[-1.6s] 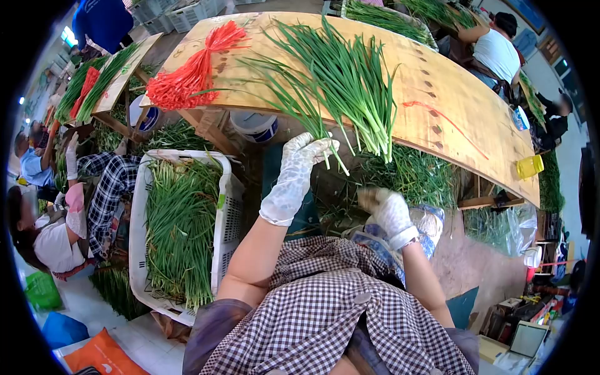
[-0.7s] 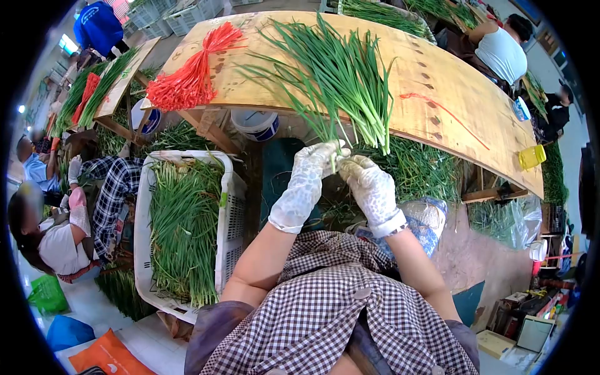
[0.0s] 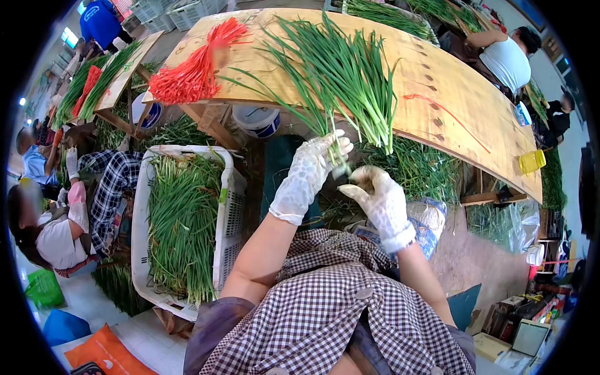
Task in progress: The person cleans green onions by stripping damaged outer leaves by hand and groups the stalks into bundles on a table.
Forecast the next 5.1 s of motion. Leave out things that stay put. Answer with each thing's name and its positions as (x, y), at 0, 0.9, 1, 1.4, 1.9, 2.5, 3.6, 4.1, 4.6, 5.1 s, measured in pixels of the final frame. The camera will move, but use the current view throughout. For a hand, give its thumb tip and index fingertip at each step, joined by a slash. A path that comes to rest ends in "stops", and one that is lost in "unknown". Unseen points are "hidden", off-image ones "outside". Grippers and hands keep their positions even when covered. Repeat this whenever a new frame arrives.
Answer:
bunch of green onions: (314, 111) (314, 104) (311, 98) (296, 109) (298, 104) (307, 99) (298, 90) (294, 95) (300, 98) (299, 93)
left hand: (329, 135)/(340, 133) (328, 127)/(333, 126) (330, 134)/(333, 132) (323, 130)/(328, 130) (335, 139)/(342, 132) (336, 142)/(341, 137) (331, 110)/(342, 113) (332, 123)/(334, 119) (348, 141)/(347, 139) (324, 110)/(325, 128)
right hand: (345, 186)/(359, 183) (330, 161)/(338, 158) (332, 166)/(336, 168) (359, 170)/(369, 173) (340, 166)/(340, 170) (346, 161)/(337, 163) (380, 127)/(377, 139) (357, 167)/(360, 166) (356, 168)/(357, 164) (375, 128)/(382, 131)

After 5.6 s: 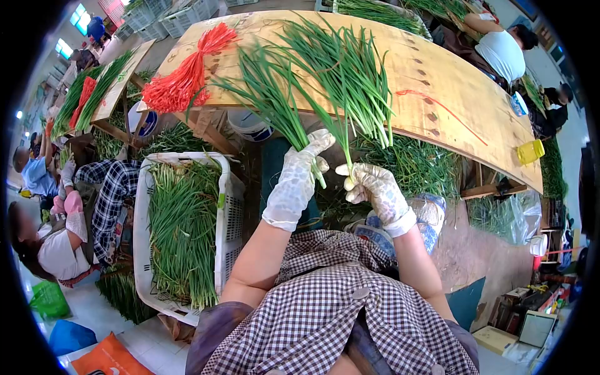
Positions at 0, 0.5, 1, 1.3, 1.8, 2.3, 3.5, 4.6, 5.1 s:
bunch of green onions: (278, 108) (291, 113) (278, 90) (290, 98) (294, 105) (301, 105) (272, 102) (285, 108) (302, 97)
left hand: (325, 139)/(324, 135) (338, 149)/(333, 144) (303, 108)/(318, 111) (320, 126)/(327, 128) (328, 130)/(333, 128) (340, 148)/(335, 148) (312, 131)/(314, 133) (319, 134)/(314, 119) (331, 127)/(334, 125)
right hand: (356, 168)/(342, 171) (351, 164)/(349, 161) (373, 171)/(375, 160) (364, 120)/(370, 120) (376, 145)/(367, 145) (362, 155)/(361, 147) (372, 136)/(379, 137) (365, 218)/(373, 219) (346, 156)/(352, 155)

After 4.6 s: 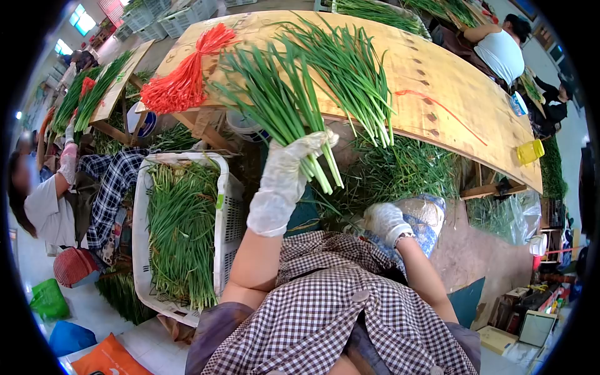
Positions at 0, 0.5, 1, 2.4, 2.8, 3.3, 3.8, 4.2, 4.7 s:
bunch of green onions: (283, 108) (301, 97) (294, 99) (309, 106) (311, 107) (295, 91) (299, 100) stops
left hand: (317, 133)/(312, 119) (330, 127)/(333, 125) (332, 125)/(336, 123) (339, 141)/(341, 138) (345, 151)/(346, 144) (336, 133)/(336, 118) (341, 133)/(345, 131) (339, 136)/(342, 134) (329, 134)/(335, 132)
right hand: (364, 219)/(372, 219) (344, 156)/(351, 155) (347, 158)/(360, 165) (354, 164)/(354, 162) (358, 162)/(349, 161) (364, 187)/(367, 183) (354, 170)/(361, 167) (364, 133)/(378, 133) (371, 143)/(375, 148)

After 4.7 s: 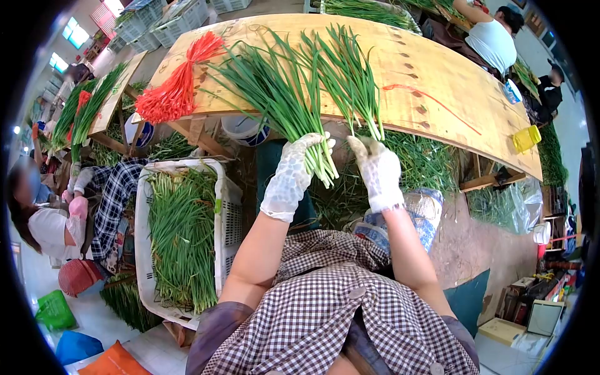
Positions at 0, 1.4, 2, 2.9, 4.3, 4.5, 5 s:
bunch of green onions: (289, 103) (296, 105) (308, 109) (294, 101) (294, 109) (297, 106) (294, 97)
left hand: (316, 133)/(323, 131) (331, 140)/(334, 137) (341, 147)/(336, 139) (325, 130)/(328, 129) (334, 149)/(334, 144) (337, 149)/(331, 139) (330, 127)/(330, 120)
right hand: (358, 140)/(364, 144) (356, 167)/(347, 169) (349, 157)/(348, 151) (372, 124)/(384, 128) (352, 161)/(344, 159) (350, 159)/(350, 159) (378, 129)/(386, 123)

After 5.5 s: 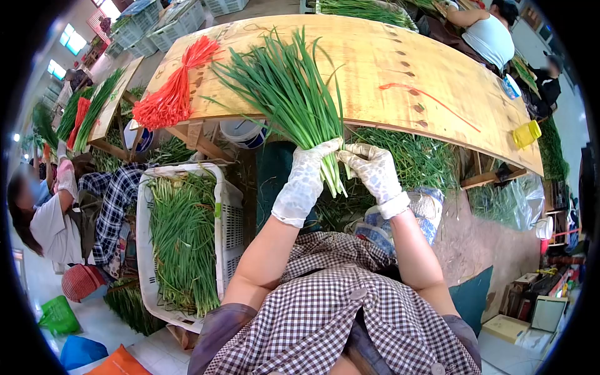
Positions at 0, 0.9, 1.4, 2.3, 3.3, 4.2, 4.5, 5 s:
bunch of green onions: (300, 105) (293, 110) (378, 28) (313, 76) (323, 76) (332, 101) (360, 175) (360, 180)
left hand: (334, 141)/(334, 135) (329, 156)/(327, 146) (327, 63)/(350, 62) (366, 105)/(376, 109) (368, 106)/(385, 100) (384, 205)/(379, 182) (307, 201)/(304, 184) (242, 171)/(232, 160)
right hand: (342, 155)/(341, 150) (332, 173)/(335, 171) (327, 88)/(329, 60) (372, 148)/(370, 135) (369, 130)/(385, 98) (345, 173)/(356, 145) (402, 200)/(399, 166) (430, 251)/(425, 226)

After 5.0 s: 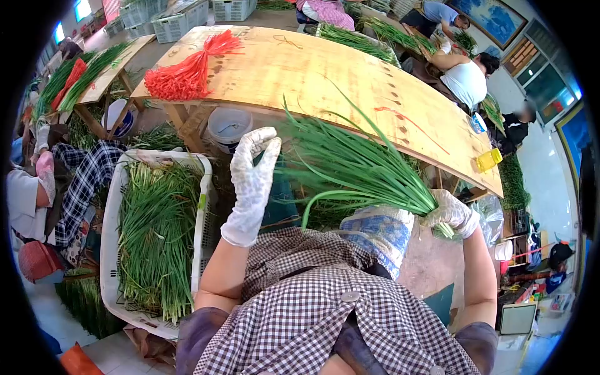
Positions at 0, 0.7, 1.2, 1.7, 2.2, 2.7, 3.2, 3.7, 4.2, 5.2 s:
bunch of green onions: (367, 171) (377, 170) (387, 179) (388, 178) (416, 176) (366, 171) (339, 172) (477, 58) (400, 92) (393, 96)
left hand: (278, 144)/(271, 132) (356, 188)/(353, 175) (248, 117)/(243, 125) (358, 188)/(352, 178) (256, 132)/(247, 124) (388, 176)/(391, 155) (343, 153)/(336, 147) (282, 164)/(276, 154) (259, 178)/(252, 167) (218, 231)/(204, 219)
right hand: (425, 225)/(417, 208) (421, 241)/(418, 218) (425, 251)/(418, 228) (420, 254)/(415, 231) (440, 258)/(432, 230) (393, 237)/(357, 227) (380, 240)/(380, 214) (470, 94)/(472, 98) (414, 126)/(425, 129) (400, 107)/(422, 97)

